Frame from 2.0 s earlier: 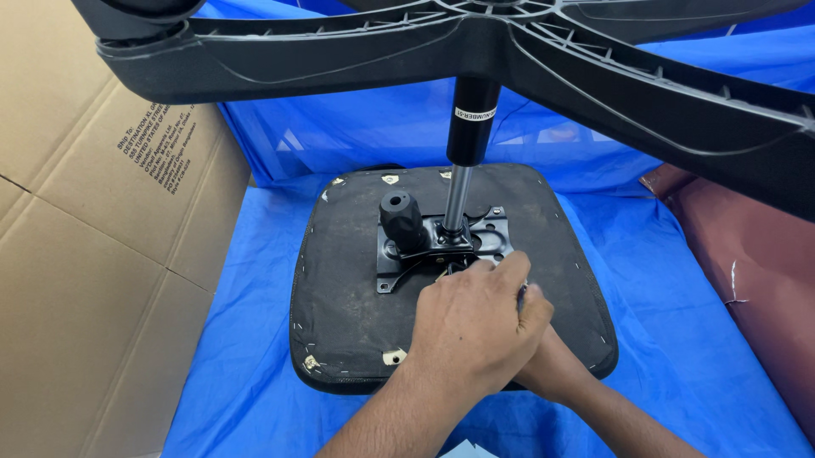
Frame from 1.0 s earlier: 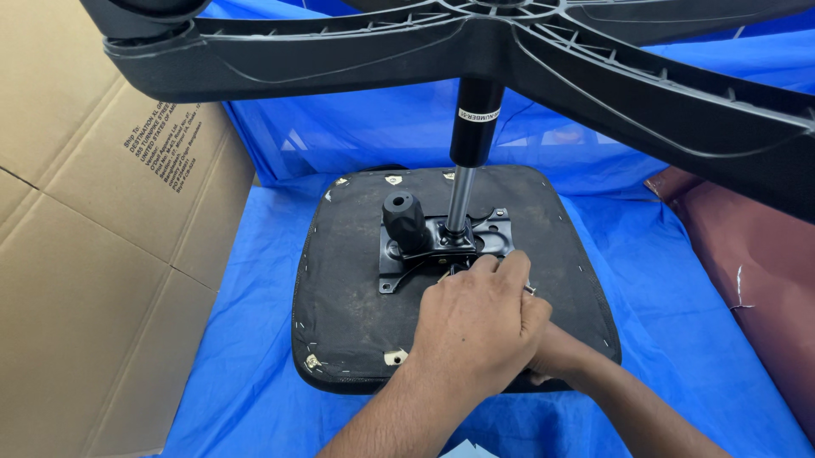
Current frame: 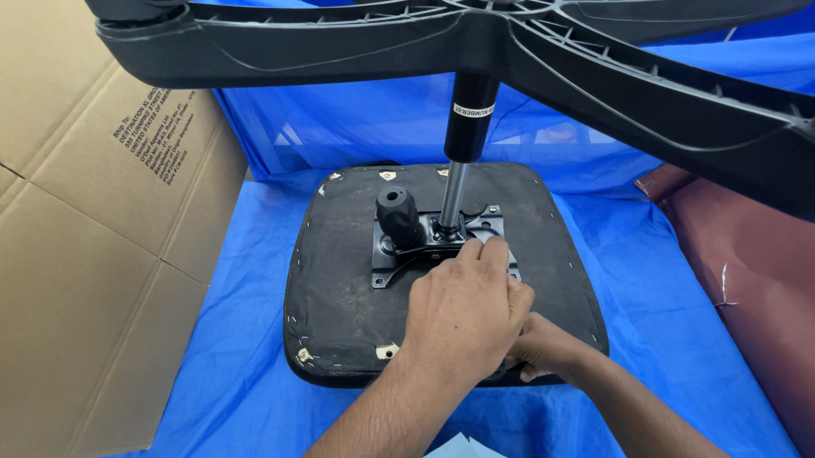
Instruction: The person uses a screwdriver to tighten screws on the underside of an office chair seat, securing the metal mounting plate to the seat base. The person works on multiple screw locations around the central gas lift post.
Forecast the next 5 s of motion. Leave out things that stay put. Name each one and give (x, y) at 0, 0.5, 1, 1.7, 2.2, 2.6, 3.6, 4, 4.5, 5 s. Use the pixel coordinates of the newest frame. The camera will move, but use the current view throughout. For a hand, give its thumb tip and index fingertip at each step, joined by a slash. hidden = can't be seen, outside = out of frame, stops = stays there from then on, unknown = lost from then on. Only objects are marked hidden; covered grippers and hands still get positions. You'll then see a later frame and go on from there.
left hand: (517, 271)/(495, 262) (524, 265)/(497, 256) (521, 282)/(501, 268) (519, 283)/(506, 274) (523, 273)/(505, 278) (522, 271)/(502, 266) (545, 284)/(521, 276) (538, 286)/(518, 273) stops
right hand: (500, 355)/(492, 350) (490, 356)/(490, 345) (478, 348)/(485, 341) (490, 354)/(488, 337) (496, 355)/(492, 353) (482, 350)/(486, 345) (490, 344)/(489, 346) (485, 342)/(481, 328) (482, 343)/(487, 350) (477, 349)/(484, 354)

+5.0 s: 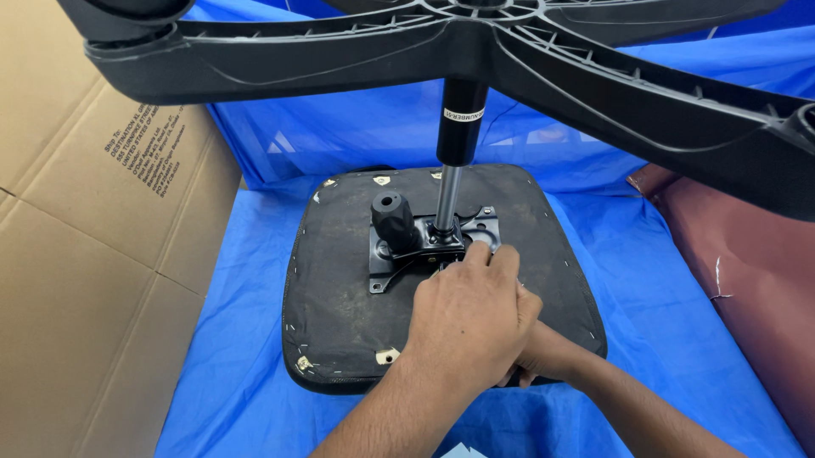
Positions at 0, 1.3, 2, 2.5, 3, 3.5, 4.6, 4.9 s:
left hand: (528, 279)/(503, 275) (523, 281)/(500, 277) (514, 282)/(493, 286) (523, 284)/(502, 275) (523, 288)/(504, 283) (518, 286)/(498, 295) (522, 286)/(497, 293) (515, 278)/(494, 278)
right hand: (472, 350)/(479, 354) (474, 346)/(474, 350) (478, 346)/(478, 339) (475, 347)/(477, 351) (474, 346)/(479, 350) (489, 348)/(484, 338) (485, 357)/(481, 343) (475, 353)/(481, 349)

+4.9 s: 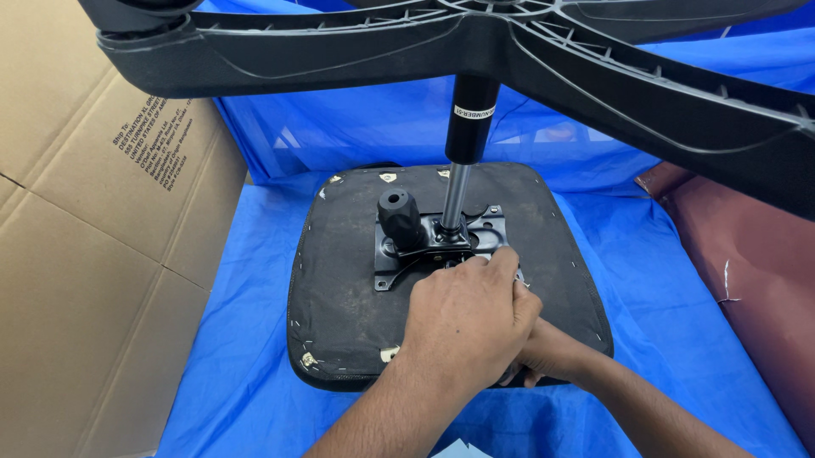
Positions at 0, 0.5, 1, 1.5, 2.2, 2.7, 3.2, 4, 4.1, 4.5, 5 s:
left hand: (527, 278)/(505, 278) (534, 279)/(508, 277) (536, 284)/(513, 282) (529, 283)/(504, 286) (530, 281)/(503, 297) (545, 285)/(519, 292) (540, 288)/(520, 289) (549, 276)/(525, 279) (554, 274)/(526, 283) (544, 282)/(520, 288) (545, 286)/(518, 292)
right hand: (482, 352)/(487, 348) (481, 351)/(487, 354) (485, 350)/(484, 350) (484, 349)/(486, 346) (485, 345)/(489, 339) (485, 351)/(490, 355) (489, 368)/(495, 361) (489, 358)/(487, 348) (487, 352)/(486, 344) (484, 350)/(486, 329) (481, 344)/(486, 344)

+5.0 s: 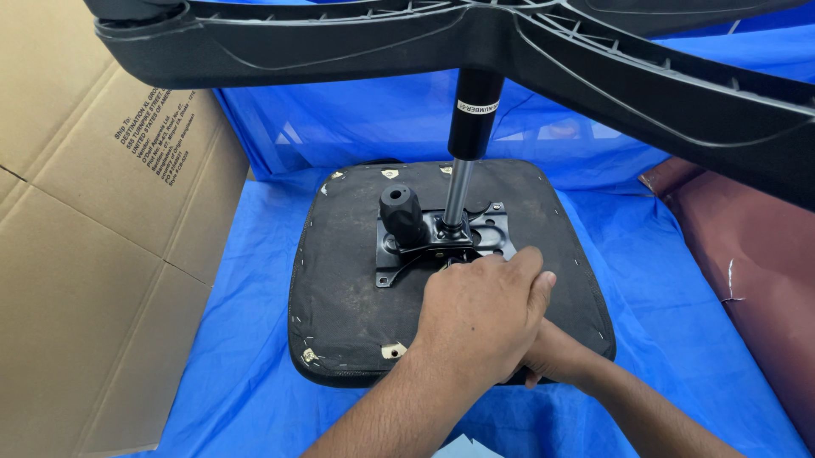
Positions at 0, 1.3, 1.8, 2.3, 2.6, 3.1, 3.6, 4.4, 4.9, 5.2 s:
left hand: (544, 284)/(518, 289) (537, 278)/(515, 272) (540, 274)/(510, 278) (545, 281)/(516, 286) (545, 283)/(518, 275) (543, 289)/(522, 274) (544, 279)/(521, 274) (543, 280)/(519, 282) (544, 285)/(522, 276) (546, 285)/(518, 286)

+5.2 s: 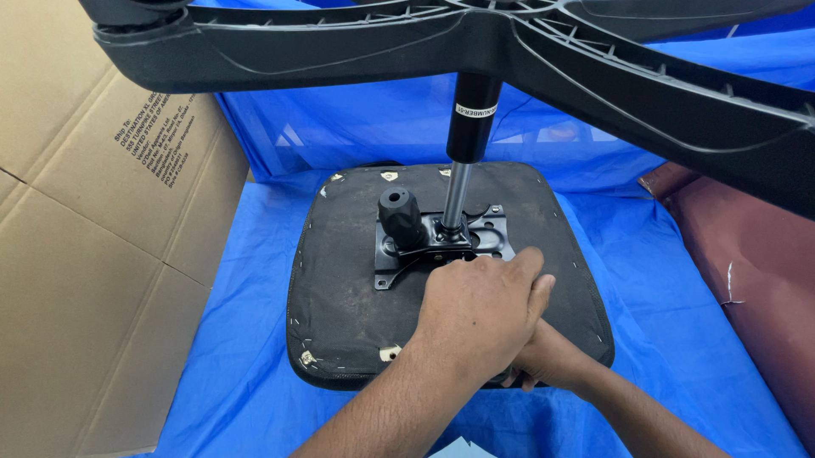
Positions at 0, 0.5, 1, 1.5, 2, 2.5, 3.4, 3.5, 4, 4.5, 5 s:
left hand: (546, 287)/(518, 288) (536, 281)/(511, 283) (544, 287)/(512, 289) (540, 282)/(511, 285) (526, 272)/(503, 266) (512, 271)/(492, 277) (526, 275)/(501, 285) (529, 273)/(503, 275) (529, 270)/(504, 287) (538, 273)/(512, 269) (536, 275)/(511, 265)
right hand: (480, 352)/(491, 353) (485, 349)/(487, 335) (481, 353)/(487, 344) (482, 349)/(488, 350) (484, 348)/(490, 345) (489, 353)/(487, 351) (486, 351)/(489, 353) (479, 344)/(489, 336) (496, 354)/(488, 345) (477, 345)/(485, 345) (473, 344)/(483, 347)

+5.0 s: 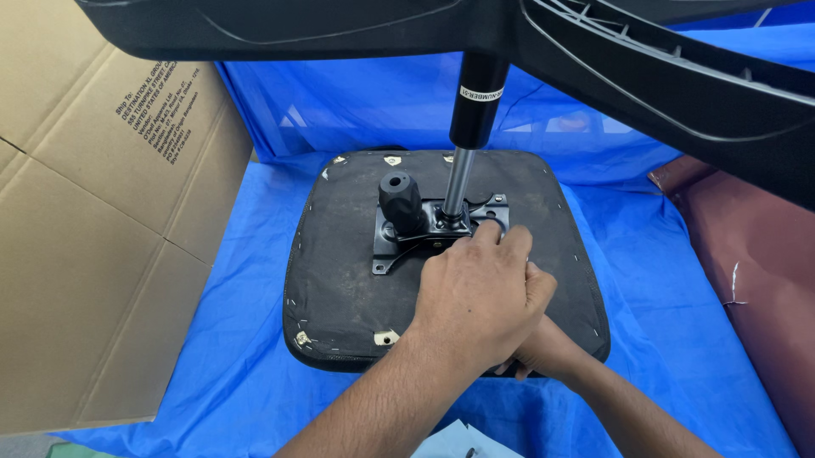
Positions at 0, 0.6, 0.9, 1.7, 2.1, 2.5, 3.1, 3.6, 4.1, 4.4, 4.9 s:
clear-handled screwdriver: hidden hidden hidden (336, 265) (373, 275) stops
brass screw: hidden hidden hidden (519, 274) (519, 274) (519, 274) (519, 274) (519, 274) (519, 274) (509, 272) (493, 268)
left hand: (538, 266)/(513, 255) (533, 264)/(511, 260) (535, 268)/(517, 257) (299, 285)/(299, 270) (351, 304)/(350, 281) (355, 304)/(352, 282) stops
right hand: (470, 334)/(479, 337) (466, 331)/(483, 329) (472, 335)/(483, 329) (478, 343)/(484, 339) (482, 344)/(481, 339) (486, 350)/(481, 337) (490, 347)/(485, 338) (487, 343)/(475, 329) (489, 326)/(484, 317) (502, 293)/(495, 286) (502, 275)/(493, 266)

